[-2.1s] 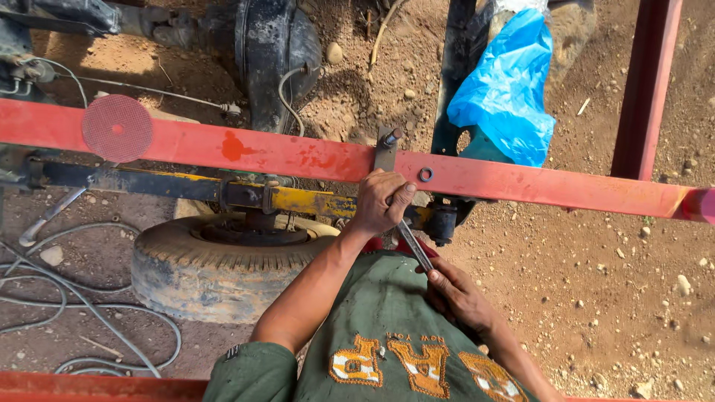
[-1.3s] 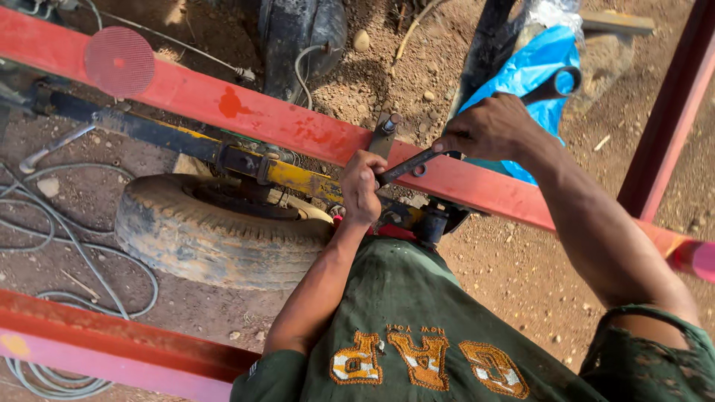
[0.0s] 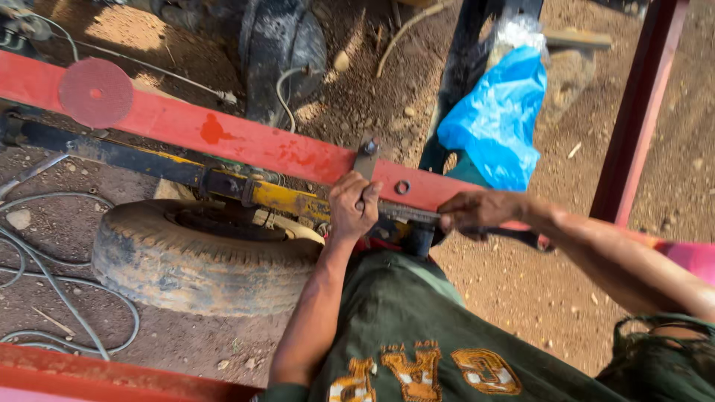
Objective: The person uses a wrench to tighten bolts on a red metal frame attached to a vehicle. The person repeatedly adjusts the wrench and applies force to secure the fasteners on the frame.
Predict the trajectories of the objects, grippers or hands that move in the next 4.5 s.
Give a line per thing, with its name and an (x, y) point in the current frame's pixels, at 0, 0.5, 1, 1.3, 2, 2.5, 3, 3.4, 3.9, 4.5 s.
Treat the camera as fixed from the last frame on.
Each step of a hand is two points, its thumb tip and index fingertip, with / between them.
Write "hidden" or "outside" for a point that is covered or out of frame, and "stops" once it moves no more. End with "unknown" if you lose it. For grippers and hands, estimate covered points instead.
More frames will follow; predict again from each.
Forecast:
long steel ring wrench: (452, 223) (448, 240) (440, 235) (450, 225) (437, 211) (457, 190) (471, 145) (450, 187) (403, 223) (443, 220)
left hand: (376, 180)/(365, 194) (386, 183)/(374, 196) (387, 185)/(374, 192) (368, 211)/(362, 175) (378, 199)/(363, 203) (379, 195)/(364, 201) (380, 195)/(365, 199) (381, 200)/(362, 202) (380, 208)/(360, 205) (378, 208)/(359, 205)
right hand: (441, 223)/(449, 233) (434, 250)/(432, 258) (428, 234)/(433, 235) (441, 226)/(453, 231) (437, 217)/(441, 233) (445, 187)/(455, 196) (456, 150)/(478, 148) (451, 196)/(451, 203) (405, 219)/(397, 234) (446, 221)/(431, 229)

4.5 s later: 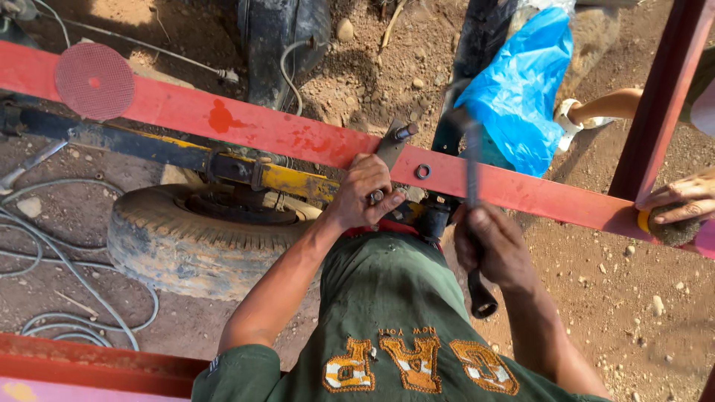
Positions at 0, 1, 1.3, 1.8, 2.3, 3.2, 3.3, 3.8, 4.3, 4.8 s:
long steel ring wrench: (474, 207) (416, 176) (429, 210) (416, 188) (440, 209) (464, 156) (477, 150) (485, 174) (545, 187) (554, 162)
left hand: (404, 195)/(382, 192) (393, 198)/(382, 183) (394, 197)/(382, 180) (394, 194)/(381, 182) (394, 195)/(378, 184) (402, 195)/(383, 177) (403, 198)/(386, 177) (371, 195)/(370, 174) (453, 171)/(458, 160) (415, 221)/(427, 220)
right hand: (478, 209)/(460, 216) (421, 157)/(424, 177) (423, 165)/(424, 171) (411, 174)/(417, 187) (427, 158)/(439, 172) (443, 166)/(455, 165) (455, 165)/(469, 164) (488, 156)/(470, 159) (557, 176)/(535, 181) (556, 156)/(544, 165)

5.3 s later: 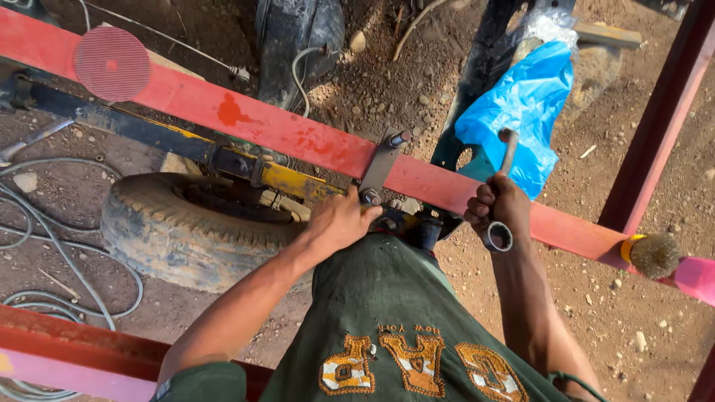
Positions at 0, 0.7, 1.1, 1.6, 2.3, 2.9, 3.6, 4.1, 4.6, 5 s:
long steel ring wrench: (503, 181) (431, 189) (446, 173) (461, 212) (438, 204) (506, 158) (485, 218) (478, 190) (470, 189) (454, 214)
left hand: (376, 208)/(351, 202) (378, 206)/(356, 198) (375, 207)/(360, 193) (323, 173)/(323, 174) (376, 205)/(355, 200) (364, 208)/(347, 196) (328, 138)/(328, 132) (374, 206)/(375, 152) (432, 114)/(441, 111) (424, 101)/(433, 84)
right hand: (484, 167)/(486, 181) (424, 174)/(426, 185) (446, 161)/(437, 185) (480, 216)/(487, 237) (435, 174)/(432, 184) (503, 176)/(490, 204) (485, 222)/(501, 228) (471, 196)/(489, 195) (465, 193)/(470, 186) (454, 216)/(475, 227)

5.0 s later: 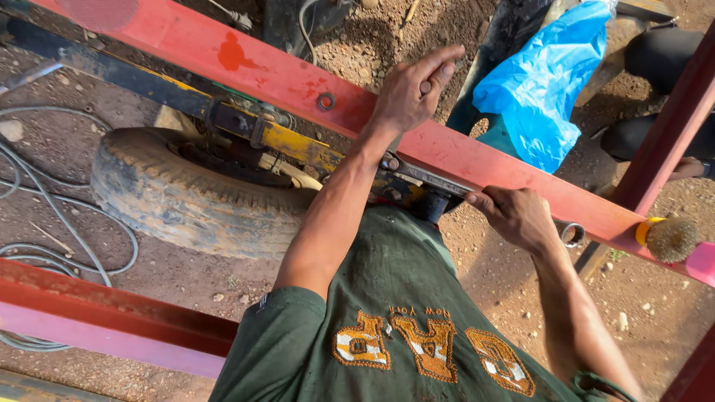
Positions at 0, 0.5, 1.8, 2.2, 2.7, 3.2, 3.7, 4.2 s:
long steel ring wrench: (469, 194) (471, 201) (476, 209) (504, 163) (524, 116) (507, 121) (507, 118) (488, 162)
steel hex nut: (417, 102) (417, 102) (417, 102) (417, 102) (421, 95) (425, 88) (425, 91) (426, 96)
left hand: (451, 69)/(461, 50) (450, 62)/(457, 40) (374, 57)/(426, 82) (405, 79)/(440, 84) (423, 71)/(444, 85) (439, 79)/(442, 80) (426, 78)/(439, 61) (422, 75)/(432, 62)
right hand: (471, 197)/(489, 209) (468, 207)/(474, 206) (483, 218)/(483, 234) (513, 168)/(518, 184) (512, 115)/(521, 118) (496, 120)/(510, 127) (498, 120)/(512, 125) (483, 159)/(493, 165)

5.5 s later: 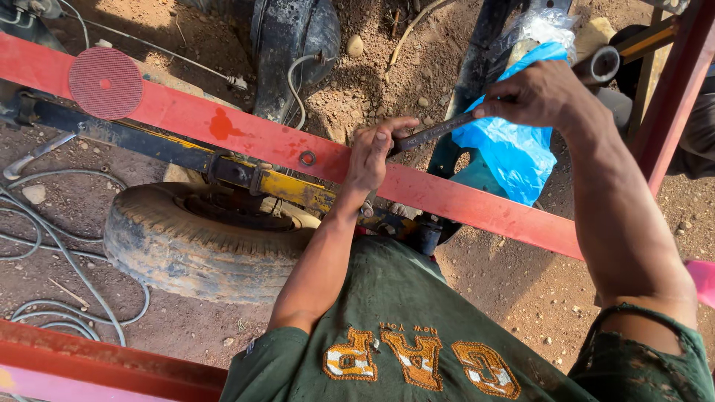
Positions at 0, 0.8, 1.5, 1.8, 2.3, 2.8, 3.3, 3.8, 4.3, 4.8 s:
long steel ring wrench: (486, 112) (464, 85) (460, 206) (408, 232) (452, 209) (475, 116) (463, 98) (475, 146) (437, 218) (410, 229)
left hand: (380, 131)/(412, 118) (405, 127)/(410, 117) (407, 122)/(409, 126) (412, 124)/(409, 129) (405, 134)/(404, 140) (406, 131)/(408, 120) (406, 127)/(408, 119) (400, 126)/(402, 117) (412, 117)/(409, 118) (402, 131)/(404, 127)
right hand: (482, 111)/(485, 105) (456, 86)/(467, 74) (467, 215)/(467, 224) (415, 250)/(403, 250) (461, 222)/(455, 230) (471, 119)/(485, 115) (462, 97)/(475, 93) (471, 144)/(489, 148) (444, 228)/(439, 236) (417, 245)/(410, 254)

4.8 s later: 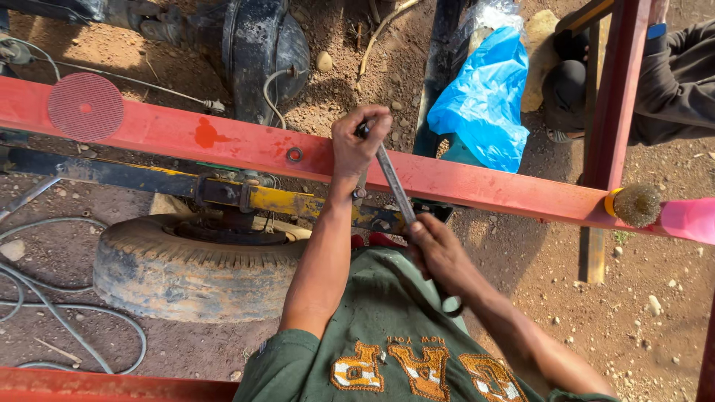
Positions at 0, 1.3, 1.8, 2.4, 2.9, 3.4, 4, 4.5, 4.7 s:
long steel ring wrench: (407, 212) (455, 110) (434, 199) (424, 202) (457, 167) (458, 82) (460, 101) (452, 170) (438, 188)
left hand: (385, 117)/(387, 114) (385, 111)/(388, 113) (391, 100)/(385, 117) (388, 112)/(387, 117) (389, 110)/(386, 114) (367, 103)/(384, 110) (388, 107)/(389, 116) (382, 101)/(384, 113) (382, 102)/(384, 107)
right hand: (416, 226)/(410, 237) (453, 114)/(463, 108) (442, 211)/(434, 213) (429, 205)/(431, 221) (459, 180)/(455, 177) (452, 79)/(458, 74) (456, 96)/(466, 96) (457, 181)/(457, 185) (441, 202)/(436, 204)

